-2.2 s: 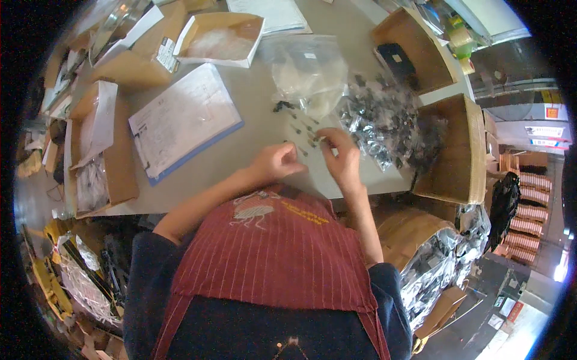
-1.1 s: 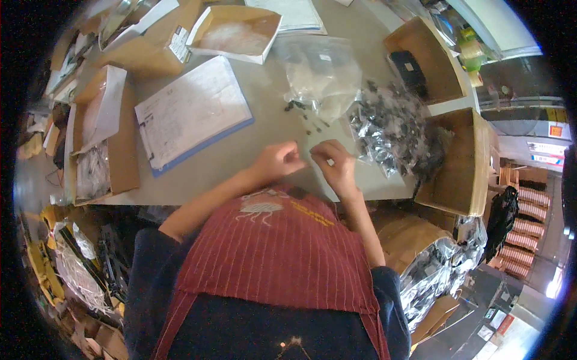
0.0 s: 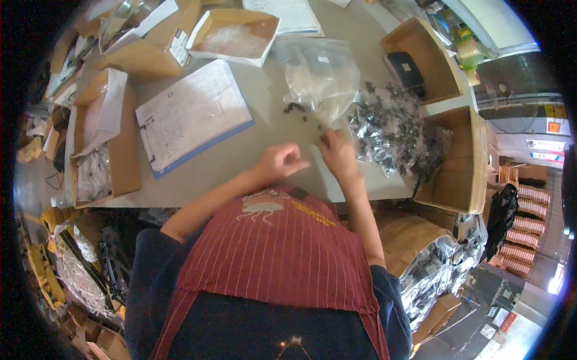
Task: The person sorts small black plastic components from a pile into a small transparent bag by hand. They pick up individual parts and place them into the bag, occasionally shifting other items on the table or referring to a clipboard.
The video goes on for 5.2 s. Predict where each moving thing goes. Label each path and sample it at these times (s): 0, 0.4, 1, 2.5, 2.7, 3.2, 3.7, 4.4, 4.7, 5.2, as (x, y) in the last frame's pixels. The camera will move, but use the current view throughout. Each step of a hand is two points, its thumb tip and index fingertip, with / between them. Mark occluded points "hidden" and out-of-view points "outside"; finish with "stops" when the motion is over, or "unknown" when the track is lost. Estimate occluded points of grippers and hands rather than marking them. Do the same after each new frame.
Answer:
small clear zip bag: hidden hidden hidden (283, 73) (277, 122) (276, 156) (272, 156) (278, 151) (282, 150) (287, 151)
left hand: (306, 167)/(294, 160) (299, 167)/(297, 156) (284, 150)/(283, 144) (278, 69)/(275, 66) (282, 122)/(279, 117) (274, 155)/(277, 146) (271, 153)/(269, 152) (288, 154)/(279, 148) (288, 155)/(284, 145) (285, 160)/(290, 142)
right hand: (322, 140)/(326, 138) (303, 162)/(299, 151) (300, 157)/(303, 150) (316, 125)/(313, 118) (297, 127)/(296, 121) (287, 125)/(284, 107) (307, 148)/(304, 132) (317, 145)/(315, 137) (316, 146)/(316, 141) (299, 159)/(295, 145)

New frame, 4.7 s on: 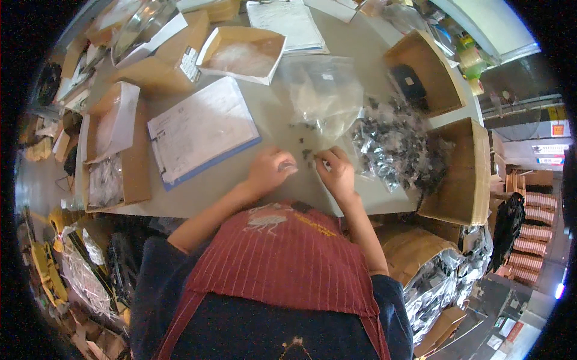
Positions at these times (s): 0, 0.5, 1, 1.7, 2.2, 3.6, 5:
right hand: (320, 162)/(320, 156) (304, 174)/(299, 161) (310, 184)/(294, 173) (309, 158)/(309, 150) (298, 170)/(293, 157) (299, 132)/(299, 126) (293, 164)/(284, 157)

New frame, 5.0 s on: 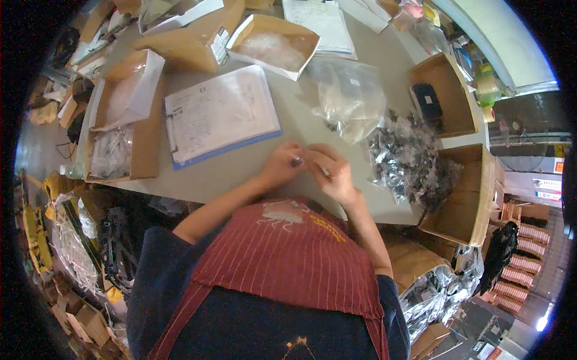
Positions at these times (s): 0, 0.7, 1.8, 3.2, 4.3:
large clear plastic bag: (349, 97) (349, 97) (347, 96) (345, 85) (348, 80)
left hand: (306, 166)/(308, 156) (299, 165)/(299, 159) (316, 80)/(311, 85) (327, 62)/(331, 57) (324, 105)/(320, 102)
right hand: (311, 163)/(305, 155) (311, 168)/(313, 160) (390, 103)/(388, 105) (377, 95)/(368, 84) (348, 118)/(350, 113)

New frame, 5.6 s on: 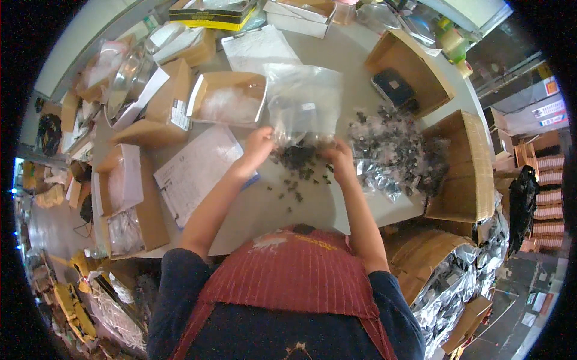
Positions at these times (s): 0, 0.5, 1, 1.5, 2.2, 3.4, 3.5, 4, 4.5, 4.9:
small clear zip bag: hidden hidden hidden (245, 93) (288, 177) (276, 198) (283, 199) (296, 200) (300, 204) (301, 204)
left hand: (273, 141)/(278, 135) (240, 109)/(234, 107) (228, 95)/(230, 96) (244, 99)/(242, 101) (283, 187)/(283, 184) (279, 201)/(273, 201) (283, 199)/(276, 199) (304, 205)/(294, 198) (308, 211)/(302, 200) (306, 211)/(302, 200)
right hand: (326, 154)/(324, 139) (328, 166)/(333, 147) (338, 164)/(343, 149) (329, 177)/(328, 166) (296, 178)/(297, 171) (342, 188)/(336, 175) (340, 188)/(335, 174) (323, 196)/(320, 190) (330, 187)/(327, 176) (319, 196)/(318, 189)

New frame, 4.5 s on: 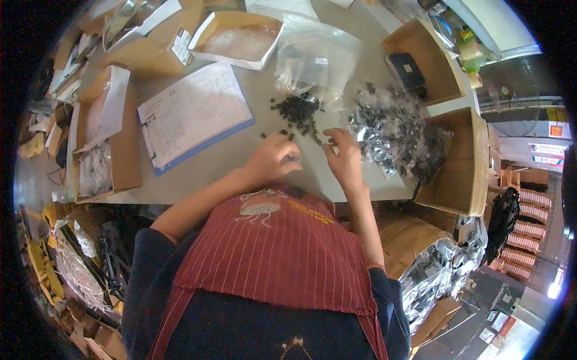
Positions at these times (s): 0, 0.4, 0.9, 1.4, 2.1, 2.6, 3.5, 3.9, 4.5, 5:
small clear zip bag: (291, 158) (291, 160) (291, 159) (293, 158) (293, 154) (293, 158) (316, 157) (304, 145) (304, 146) (284, 155)
left hand: (298, 167)/(295, 154) (296, 169)/(293, 155) (297, 168)/(293, 156) (295, 167)/(292, 152) (286, 154)/(289, 148) (277, 141)/(278, 137) (297, 159)/(299, 157) (285, 155)/(286, 153) (286, 156)/(288, 152) (284, 154)/(286, 146)
right hand: (326, 146)/(325, 134) (313, 154)/(313, 146) (317, 138)/(323, 130) (303, 163)/(302, 152) (299, 157)/(301, 149) (303, 159)/(305, 160) (337, 139)/(330, 145) (302, 175)/(305, 149) (305, 167)/(304, 154) (293, 171)/(293, 154)

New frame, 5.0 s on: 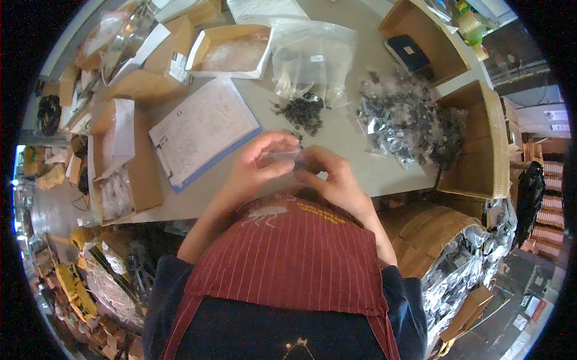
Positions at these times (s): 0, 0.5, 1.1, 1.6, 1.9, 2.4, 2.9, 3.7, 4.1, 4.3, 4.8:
small clear zip bag: (291, 159) (266, 175) (280, 166) (283, 167) (282, 165) (282, 163) (269, 141) hidden hidden hidden hidden
small clear zip bag: hidden hidden hidden hidden hidden hidden hidden (220, 119) (236, 121) (245, 121) (281, 136)
left hand: (290, 158)/(291, 149) (268, 168)/(262, 168) (284, 171)/(277, 164) (282, 172)/(280, 161) (281, 169)/(280, 157) (278, 166)/(279, 160) (260, 132)/(261, 123) (216, 123)/(213, 116) (225, 125)/(223, 126) (254, 124)/(250, 123) (285, 150)/(281, 133)
right hand: (303, 173)/(302, 156) (308, 156)/(310, 145) (310, 154)/(313, 148) (292, 168)/(284, 158) (301, 165)/(289, 159) (290, 167)/(290, 159) (322, 149)/(321, 148) (324, 148)/(316, 131) (305, 150)/(296, 138) (298, 145)/(293, 132) (294, 147)/(292, 141)

